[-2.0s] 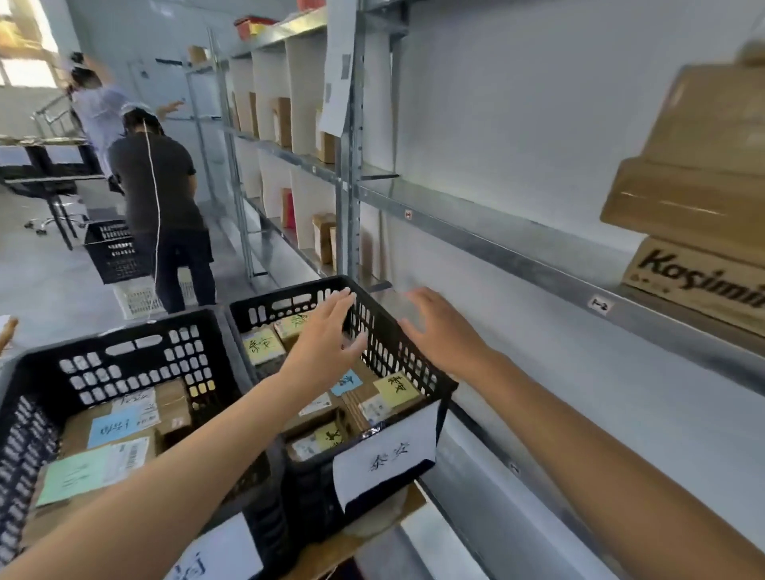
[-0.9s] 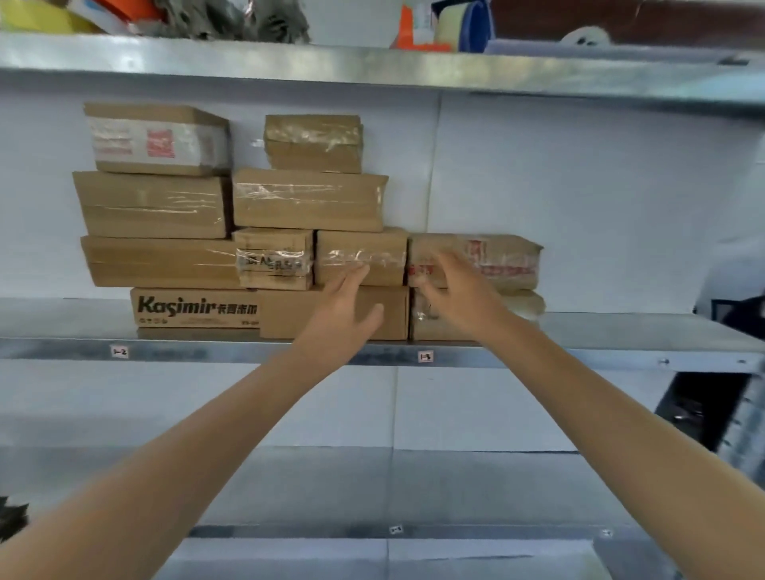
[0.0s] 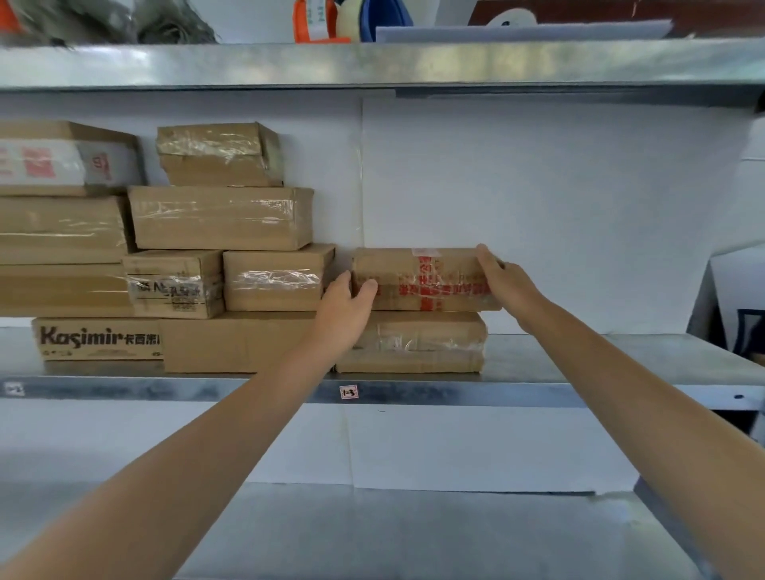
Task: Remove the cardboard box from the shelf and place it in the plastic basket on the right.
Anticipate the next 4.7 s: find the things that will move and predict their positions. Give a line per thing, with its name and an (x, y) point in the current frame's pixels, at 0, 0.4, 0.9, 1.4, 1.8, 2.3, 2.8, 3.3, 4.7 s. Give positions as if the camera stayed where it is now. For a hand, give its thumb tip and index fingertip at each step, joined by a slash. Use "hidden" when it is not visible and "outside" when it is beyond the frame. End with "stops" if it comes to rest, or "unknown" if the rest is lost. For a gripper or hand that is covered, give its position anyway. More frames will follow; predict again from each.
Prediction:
cardboard box with red-printed tape and yellow note: (424, 280) (420, 244) (347, 299) (149, 459) outside outside outside outside outside
left hand: (372, 279)/(372, 284) (355, 240)/(358, 235) (240, 324)/(245, 342) outside outside outside outside outside outside
right hand: (478, 243)/(479, 273) (494, 226)/(480, 242) (431, 291)/(436, 277) (234, 422)/(240, 399) (97, 521)/(114, 499) outside outside outside outside

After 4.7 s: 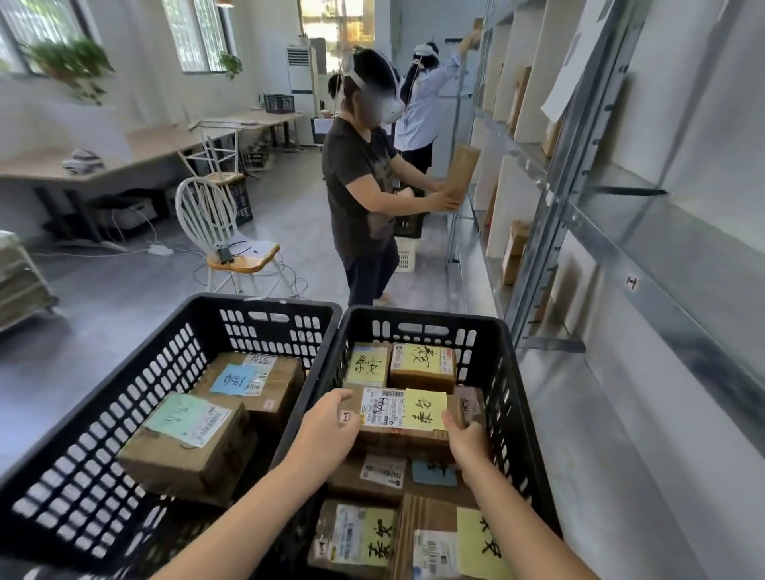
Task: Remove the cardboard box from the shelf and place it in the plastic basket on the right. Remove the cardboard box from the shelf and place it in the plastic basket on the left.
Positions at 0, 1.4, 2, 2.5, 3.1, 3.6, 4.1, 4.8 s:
left hand: (354, 409)/(351, 383) outside/(561, 553) unknown
right hand: (444, 413)/(460, 419) outside unknown

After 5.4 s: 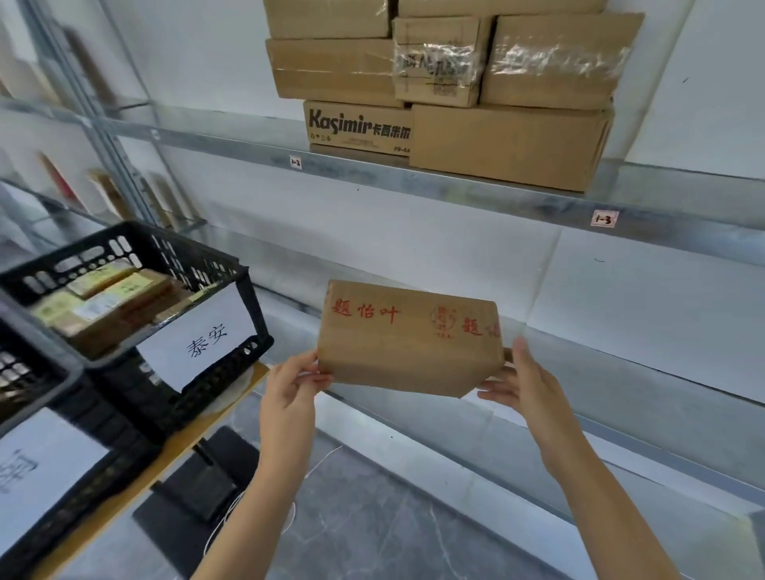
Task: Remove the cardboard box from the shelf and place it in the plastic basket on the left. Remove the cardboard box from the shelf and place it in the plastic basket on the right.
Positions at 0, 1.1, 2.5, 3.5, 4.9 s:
wide flat cardboard box with yellow note: (410, 338) (85, 261) outside outside hidden
left hand: (312, 380)/(329, 362) (18, 293)/(52, 298) outside outside (275, 227)/(261, 178)
right hand: (515, 340)/(483, 356) (213, 267)/(211, 241) outside/(16, 426) outside/(42, 452) (298, 220)/(317, 169)

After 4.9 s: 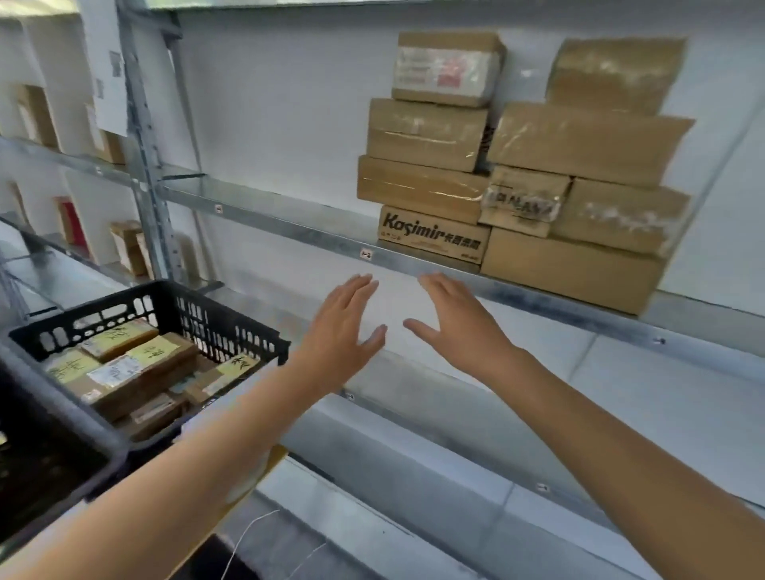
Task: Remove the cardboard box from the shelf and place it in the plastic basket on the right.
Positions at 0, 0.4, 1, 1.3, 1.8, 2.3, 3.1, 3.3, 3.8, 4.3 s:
small taped cardboard box with green note: (616, 75) (616, 75) (616, 75) (605, 74) (633, 67) (550, 258) (420, 360) (363, 357) (186, 342) (84, 356)
left hand: (384, 324)/(373, 279) (554, 290)/(549, 240) (595, 100)/(568, 59) (578, 94)/(549, 74) (550, 87)/(550, 72) (492, 256)/(486, 256) (357, 385)/(370, 369) (296, 381)/(310, 381) (118, 339)/(129, 351) (18, 374)/(12, 366)
right hand: (404, 319)/(418, 274) (599, 279)/(620, 229) (641, 104)/(687, 66) (608, 110)/(660, 67) (689, 65)/(705, 62) (587, 263)/(600, 251) (454, 372)/(473, 374) (395, 377)/(417, 349) (220, 371)/(243, 327) (110, 342)/(131, 334)

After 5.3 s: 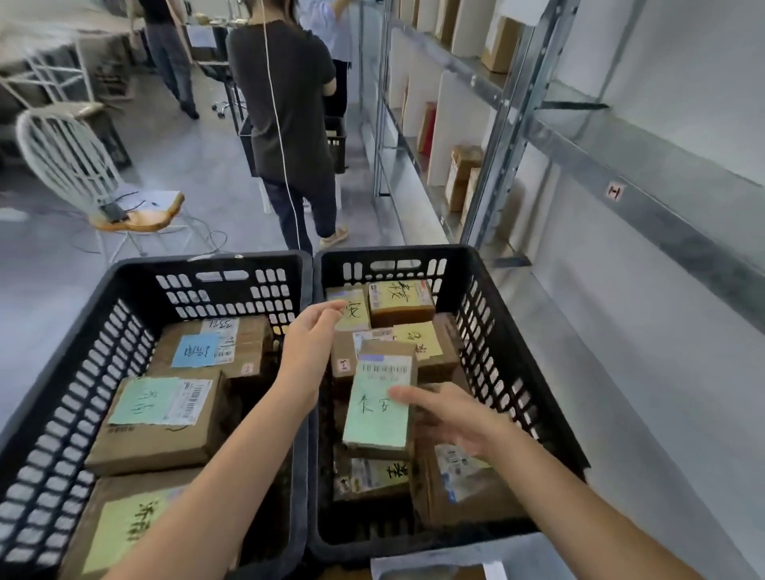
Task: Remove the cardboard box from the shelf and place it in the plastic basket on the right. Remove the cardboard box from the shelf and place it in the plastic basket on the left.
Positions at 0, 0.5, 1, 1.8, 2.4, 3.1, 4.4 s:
small taped cardboard box with green note: (381, 397) (359, 483) stops
left hand: (336, 312)/(349, 302) (338, 331)/(345, 317) (363, 339)/(370, 332) (402, 420)/(411, 356) unknown
right hand: (391, 396)/(393, 396) (370, 482)/(362, 475) (372, 484)/(371, 480) (456, 415)/(471, 357) unknown

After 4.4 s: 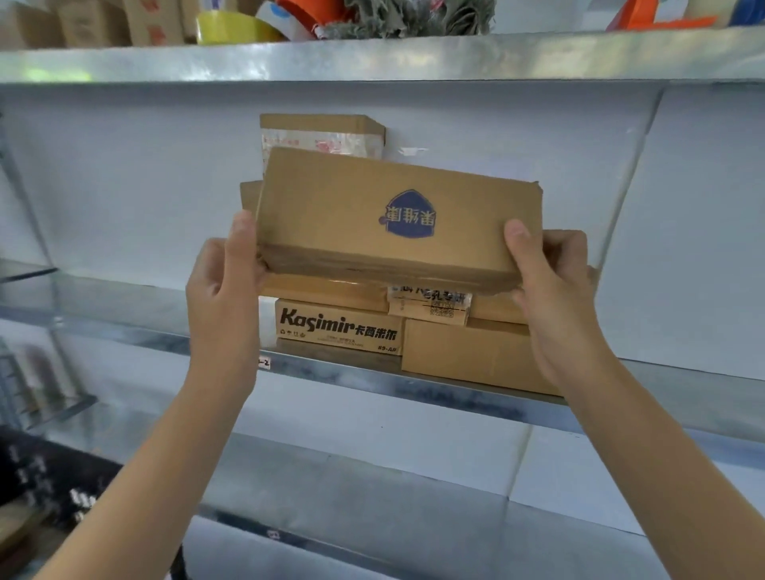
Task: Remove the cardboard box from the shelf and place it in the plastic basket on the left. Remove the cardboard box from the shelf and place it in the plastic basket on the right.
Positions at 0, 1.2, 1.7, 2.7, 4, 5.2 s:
long cardboard box with blue logo and blue note: (398, 222) outside outside outside outside outside
left hand: (244, 216)/(257, 255) outside outside unknown
right hand: (513, 221)/(521, 236) (144, 414)/(143, 385) outside outside outside (72, 346)/(94, 314)

